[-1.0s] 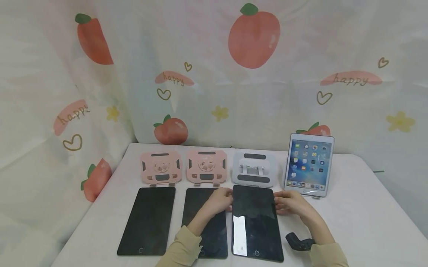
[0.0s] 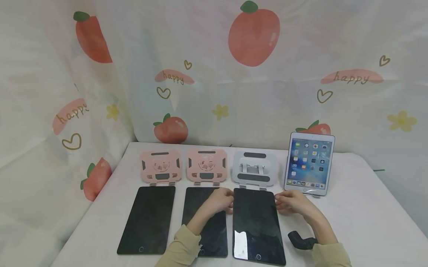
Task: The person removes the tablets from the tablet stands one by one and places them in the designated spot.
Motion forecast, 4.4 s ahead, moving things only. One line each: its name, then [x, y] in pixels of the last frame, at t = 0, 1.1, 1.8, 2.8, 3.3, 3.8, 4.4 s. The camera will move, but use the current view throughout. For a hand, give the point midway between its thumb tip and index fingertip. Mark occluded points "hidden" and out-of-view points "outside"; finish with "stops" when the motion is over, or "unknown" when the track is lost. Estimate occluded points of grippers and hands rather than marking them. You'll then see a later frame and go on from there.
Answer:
left hand: [240, 196] [269, 188] [284, 174] [295, 149] stops
right hand: [283, 197] [308, 181] [332, 173] [344, 152] [342, 146] [340, 146] [339, 147]

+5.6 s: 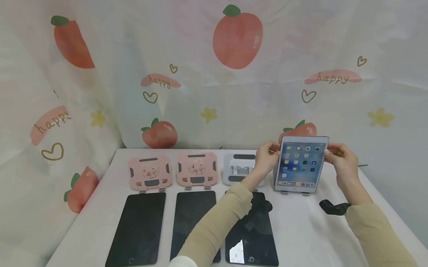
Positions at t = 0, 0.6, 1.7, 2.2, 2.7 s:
white tablet showing app icons: [301, 165] [306, 171] [308, 203] [309, 214] [310, 220]
left hand: [288, 150] [290, 156] [290, 183] [290, 192] [289, 197]
right hand: [332, 147] [339, 153] [337, 178] [334, 187] [333, 193]

